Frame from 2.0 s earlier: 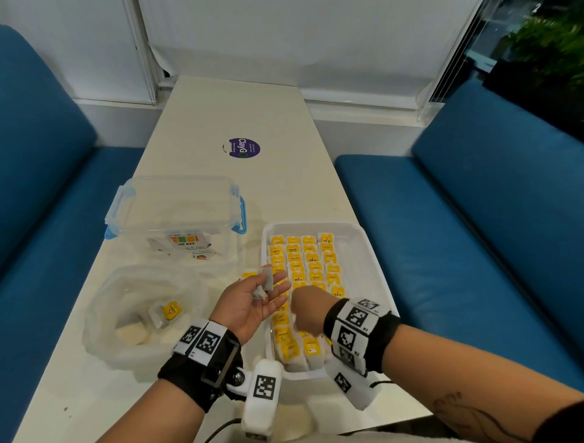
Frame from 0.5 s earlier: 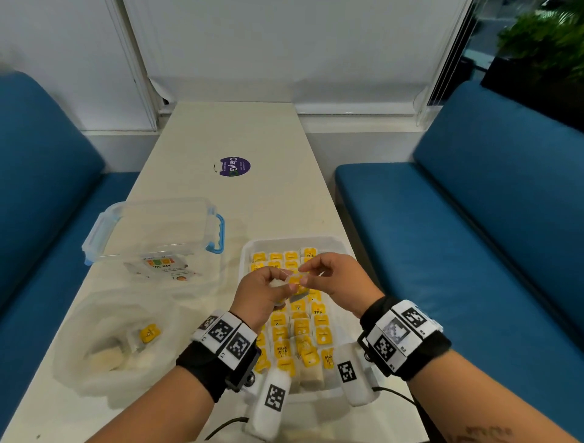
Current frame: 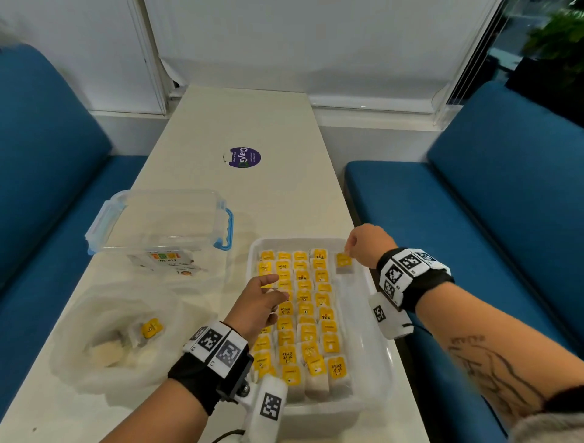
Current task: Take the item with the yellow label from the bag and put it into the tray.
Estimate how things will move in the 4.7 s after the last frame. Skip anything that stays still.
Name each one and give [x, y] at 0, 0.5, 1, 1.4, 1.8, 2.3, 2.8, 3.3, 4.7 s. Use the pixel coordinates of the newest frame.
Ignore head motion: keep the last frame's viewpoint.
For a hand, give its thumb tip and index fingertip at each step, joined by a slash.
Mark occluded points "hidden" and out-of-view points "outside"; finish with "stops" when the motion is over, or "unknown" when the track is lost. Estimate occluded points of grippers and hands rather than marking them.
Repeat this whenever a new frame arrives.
tea bag with yellow label: [344, 262] [339, 262] [338, 259] [337, 256] stops
tea bag with yellow label: hidden hidden hidden [278, 292] [283, 297] [305, 280] [342, 266] [346, 271] [339, 265]
left hand: [286, 291]/[280, 275] [280, 298]/[280, 283] [279, 298]/[281, 284] [274, 298]/[284, 269] [279, 296]/[289, 257] [260, 293]/[273, 271] [261, 316]/[275, 289] [261, 317]/[275, 291] [253, 303]/[263, 278]
right hand: [351, 244]/[350, 248] [342, 246]/[344, 252] [346, 238]/[344, 243] [314, 257]/[312, 250] [279, 286]/[285, 280] [305, 266]/[307, 269] [356, 258]/[345, 255] [353, 262]/[342, 260] [336, 216]/[330, 215]

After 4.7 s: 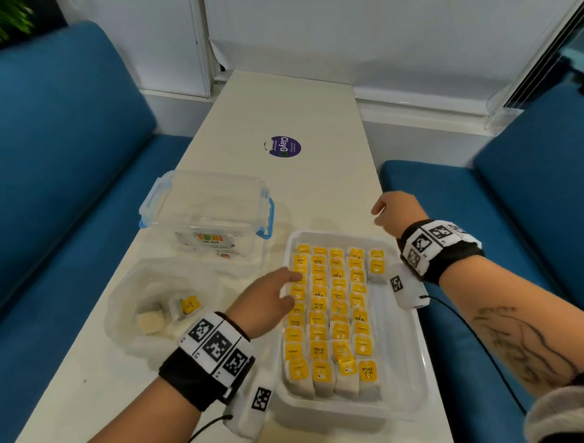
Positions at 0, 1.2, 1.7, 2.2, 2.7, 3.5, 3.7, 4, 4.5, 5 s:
translucent plastic bag: [162, 309] [155, 314] [139, 316] [162, 318] stops
tea bag with yellow label: [186, 306] hidden hidden [229, 245] [276, 287] [336, 273] [345, 289] [348, 280] [337, 289] [368, 271]
tea bag with yellow label: hidden hidden hidden hidden hidden hidden hidden [312, 288] [311, 315] [312, 303]
left hand: [293, 295]/[303, 271] [116, 332]/[138, 286] [90, 326]/[122, 277] [153, 271]/[160, 254] [278, 255]/[301, 254] [334, 265]/[334, 256] [339, 280]/[338, 268] [320, 260]/[323, 264] [333, 280]/[353, 289] [318, 277]/[319, 278]
right hand: [382, 217]/[375, 215] [137, 345]/[137, 333] [142, 317]/[136, 312] [210, 258]/[211, 241] [285, 281]/[285, 240] [343, 275]/[350, 261] [349, 260]/[351, 259] [360, 260]/[364, 265] [353, 272]/[348, 274] [378, 264]/[380, 269]

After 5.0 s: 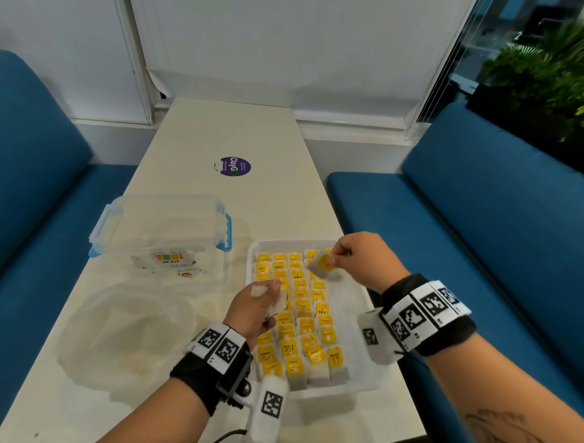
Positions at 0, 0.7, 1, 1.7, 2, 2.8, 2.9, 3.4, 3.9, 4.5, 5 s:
tea bag with yellow label: [321, 264] [335, 281] [333, 274] hidden hidden [332, 272] stops
tea bag with yellow label: [276, 302] [271, 309] [273, 311] [275, 302] [270, 305] [348, 299] [345, 305] [336, 289] [335, 282] stops
tea bag with yellow label: [260, 291] [255, 298] [256, 299] [262, 314] [260, 324] [263, 329] [265, 328] [273, 329] [278, 316] [305, 297] [337, 283]
left hand: [279, 277]/[280, 279] [272, 296]/[275, 289] [274, 296]/[277, 290] [263, 275]/[279, 282] [262, 282]/[278, 290] [266, 302]/[285, 308] [269, 303]/[286, 308] [280, 313]/[294, 311] [278, 303]/[300, 297] [287, 307]/[290, 288] [248, 323]/[266, 299]
right hand: [329, 256]/[331, 261] [338, 268]/[337, 266] [335, 259]/[333, 260] [293, 287]/[273, 278] [276, 303]/[277, 298] [350, 285]/[343, 284] [347, 295]/[340, 290] [336, 285]/[333, 269] [302, 271]/[313, 273] [309, 289]/[315, 290] [346, 273]/[342, 275]

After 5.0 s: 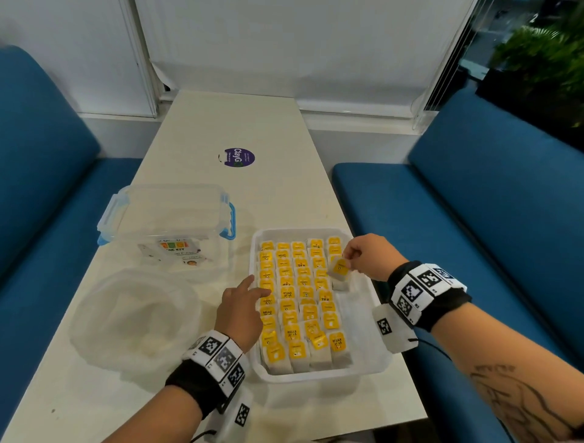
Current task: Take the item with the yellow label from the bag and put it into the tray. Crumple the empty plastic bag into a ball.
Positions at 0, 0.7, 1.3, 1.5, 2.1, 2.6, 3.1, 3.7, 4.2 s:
translucent plastic bag: [135, 322] [135, 322] [135, 322] [135, 322] [135, 322] [144, 324] [203, 231] [537, 299] [429, 348]
tea bag with yellow label: [339, 269] [344, 282] [343, 283] [342, 283] [341, 283] [341, 282] [341, 282] [341, 282] hidden
left hand: [252, 309]/[269, 286] [254, 309]/[272, 293] [255, 309]/[273, 294] [254, 308]/[273, 293] [180, 272]/[185, 249] [135, 307]/[88, 282] [216, 225]/[209, 217] [547, 294]/[558, 280] [434, 351]/[430, 342]
right hand: [349, 260]/[344, 262] [349, 266]/[348, 267] [349, 280]/[347, 261] [349, 273]/[350, 267] [226, 262]/[235, 241] [156, 296]/[161, 277] [205, 266]/[207, 235] [518, 304]/[555, 277] [432, 355]/[441, 343]

